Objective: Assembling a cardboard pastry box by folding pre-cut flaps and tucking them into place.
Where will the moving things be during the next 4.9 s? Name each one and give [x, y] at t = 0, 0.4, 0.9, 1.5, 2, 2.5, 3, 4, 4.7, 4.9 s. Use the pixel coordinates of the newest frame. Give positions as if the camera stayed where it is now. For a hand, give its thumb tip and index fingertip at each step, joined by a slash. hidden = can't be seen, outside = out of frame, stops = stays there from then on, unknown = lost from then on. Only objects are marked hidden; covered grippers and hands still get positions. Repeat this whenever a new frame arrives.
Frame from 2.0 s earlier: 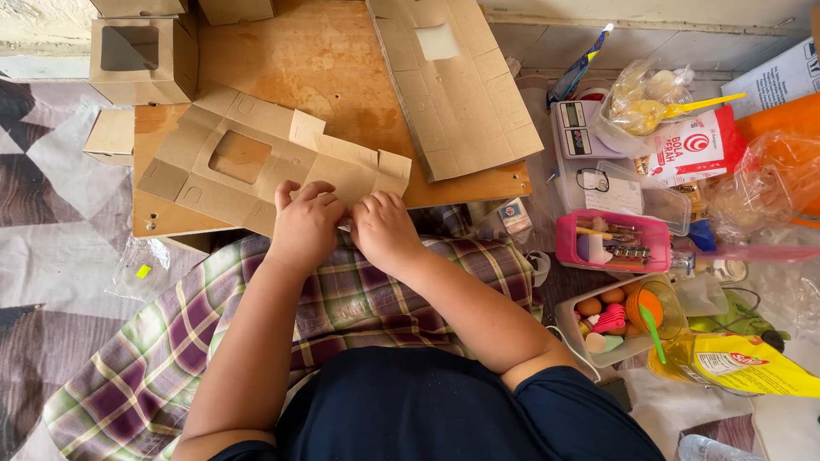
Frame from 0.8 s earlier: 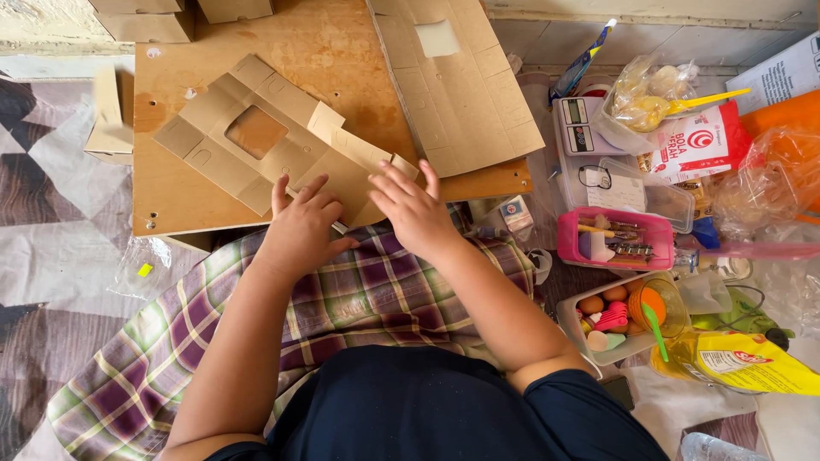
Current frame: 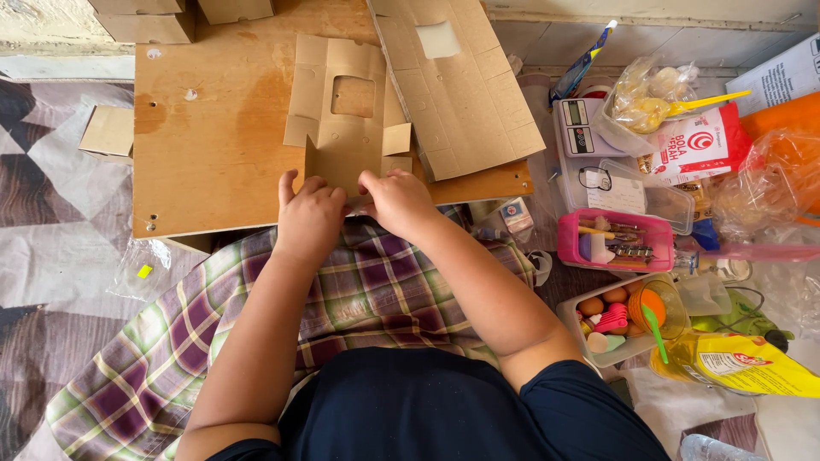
brown cardboard pastry box with window: [346, 125] [337, 125] [334, 130] [328, 136] [325, 144] stops
left hand: [344, 208]/[336, 203] [319, 210]/[311, 203] [339, 198]/[330, 200] [313, 201]/[312, 196] [301, 206]/[301, 202] [313, 209]/[314, 207] [320, 217]/[316, 206] [329, 218]/[323, 207] [332, 218]/[329, 207] [334, 219]/[332, 206]
right hand: [364, 213]/[367, 191] [374, 247]/[367, 186] [375, 217]/[369, 198] [345, 205]/[340, 210] [327, 211]/[333, 219] [334, 208]/[335, 215] [330, 216]/[330, 220] [334, 214]/[329, 212] stops

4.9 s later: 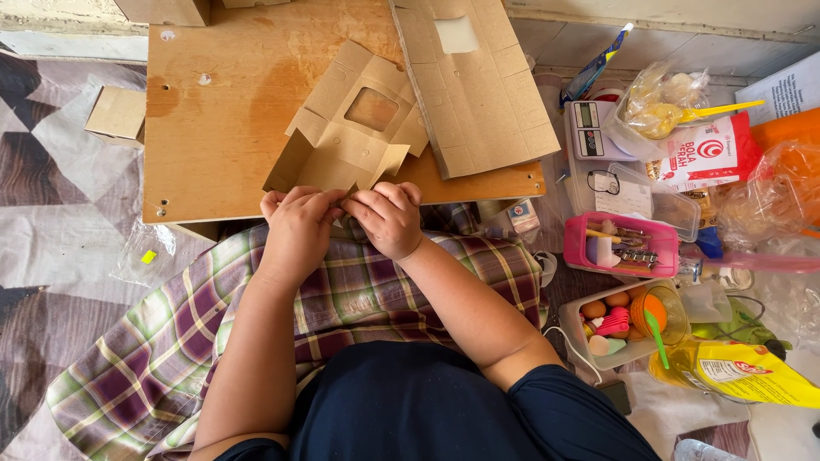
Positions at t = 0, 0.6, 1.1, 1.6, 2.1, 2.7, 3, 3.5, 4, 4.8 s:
brown cardboard pastry box with window: [346, 131] [347, 129] [347, 129] [346, 126] [344, 127] [346, 125] [349, 124] [339, 124] [337, 131] [332, 147]
left hand: [345, 209]/[343, 196] [349, 210]/[338, 203] [352, 213]/[345, 210] [345, 219]/[339, 212] [347, 223]/[341, 217] [340, 220]/[336, 220] [340, 218]/[337, 219] [341, 208]/[333, 212] [318, 204]/[308, 210] [303, 228]/[298, 238]
right hand: [349, 205]/[340, 202] [353, 205]/[342, 198] [354, 196]/[357, 208] [346, 200]/[347, 200] [342, 213]/[347, 216] [336, 216]/[339, 213] [336, 216]/[341, 218] [339, 145]/[344, 149] [398, 161]/[376, 153] [365, 166]/[368, 162]

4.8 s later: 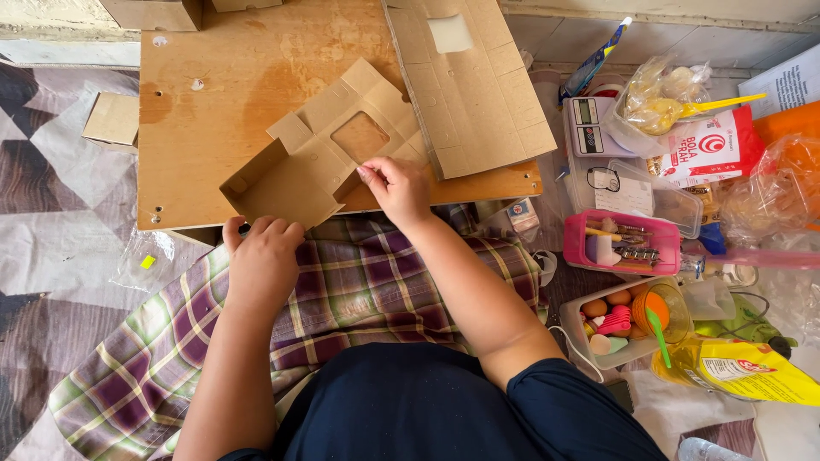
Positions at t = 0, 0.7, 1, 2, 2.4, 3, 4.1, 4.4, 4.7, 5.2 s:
brown cardboard pastry box with window: [327, 151] [321, 152] [326, 146] [334, 147] [333, 144] [317, 155] [339, 159] stops
left hand: [299, 232]/[295, 242] [302, 238]/[296, 238] [317, 229]/[312, 218] [333, 190]/[330, 194] [332, 203]/[331, 202] [330, 203]/[325, 203] [333, 210]/[331, 215] [336, 211]/[333, 214] [337, 217]/[335, 216] [341, 225]/[337, 217]
right hand: [361, 169]/[363, 165] [334, 225]/[320, 202] [339, 230]/[325, 192] [347, 233]/[337, 212] [344, 232]/[331, 212] [348, 228]/[332, 221] [348, 221]/[345, 225] [345, 217]/[344, 225] stops

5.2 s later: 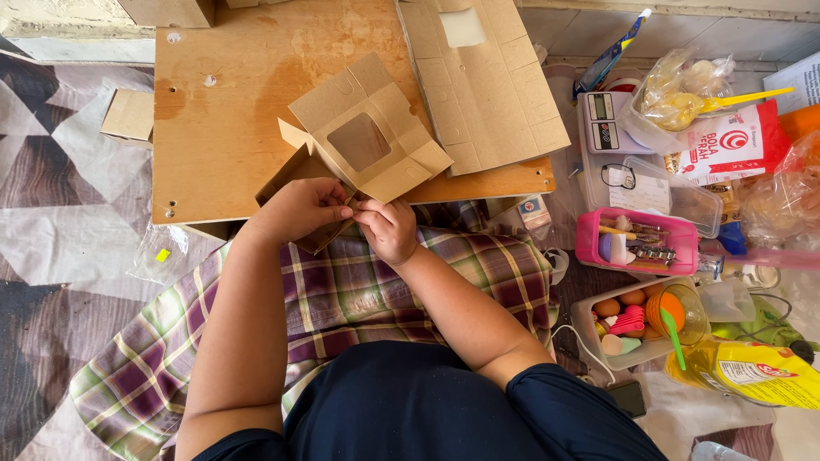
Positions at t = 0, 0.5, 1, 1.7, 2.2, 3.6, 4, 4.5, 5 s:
brown cardboard pastry box with window: [348, 151] [347, 150] [345, 147] [340, 146] [332, 148] [325, 147] [326, 141] [303, 159] [306, 182]
left hand: [348, 217]/[344, 210] [341, 202]/[341, 202] [345, 199]/[345, 199] [353, 194]/[351, 192] [354, 191]/[348, 189] [352, 188]/[348, 186] [348, 193]/[357, 190] [352, 223]/[370, 209] [331, 301]/[330, 301]
right hand: [353, 206]/[352, 216] [359, 207]/[349, 209] [357, 207]/[353, 210] [366, 204]/[361, 199] [367, 211]/[365, 200] [366, 206]/[360, 189] [357, 205]/[351, 191] [364, 188]/[363, 171] [363, 160]/[368, 165]

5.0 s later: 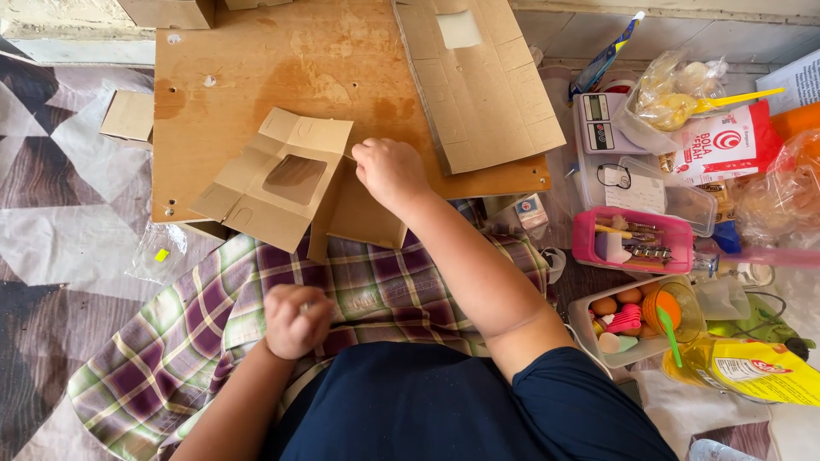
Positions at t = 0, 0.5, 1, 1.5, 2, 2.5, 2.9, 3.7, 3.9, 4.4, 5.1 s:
brown cardboard pastry box with window: [307, 186] [308, 188] [301, 195] [320, 189] [336, 188] [330, 182] [330, 182] [335, 188] stops
left hand: [331, 303]/[330, 303] [326, 228]/[325, 219] [325, 219]/[334, 217] [360, 249]/[375, 255] [351, 261]/[356, 251] [353, 221]/[362, 210] [344, 201]/[338, 203] [374, 208]/[364, 210] stops
right hand: [364, 163]/[369, 168] [364, 150]/[366, 155] [372, 254]/[357, 208] [377, 227]/[374, 234] [398, 215]/[384, 220] [382, 219]/[379, 230] [387, 215]/[383, 228] [377, 227]/[378, 235] [376, 226]/[379, 234] [379, 223]/[382, 235] [379, 219]/[383, 234]

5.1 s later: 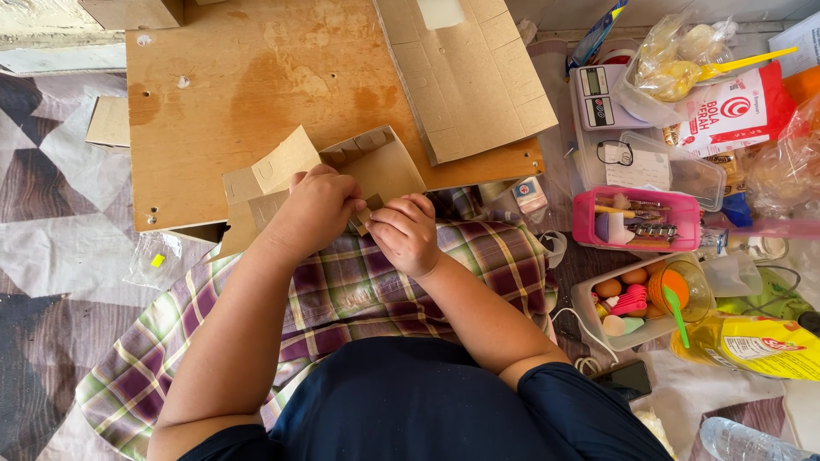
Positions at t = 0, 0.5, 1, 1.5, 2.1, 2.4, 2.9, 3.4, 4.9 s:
brown cardboard pastry box with window: [320, 184] [321, 181] [322, 182] [320, 182] [315, 184] [316, 182] [322, 180] [323, 180] [321, 156]
left hand: [362, 204]/[349, 206] [367, 206]/[350, 207] [367, 201]/[356, 203] [377, 200]/[360, 203] [357, 219]/[364, 205] [354, 221]/[359, 208] [355, 230]/[352, 217] [354, 215]/[348, 223] [273, 238]/[286, 207]
right hand: [362, 215]/[368, 230] [362, 210]/[366, 223] [361, 206]/[365, 217] [372, 201]/[374, 214] [365, 194]/[364, 195] [364, 207]/[369, 210] [359, 206]/[367, 211] [355, 213]/[365, 213] [365, 146]/[383, 160]

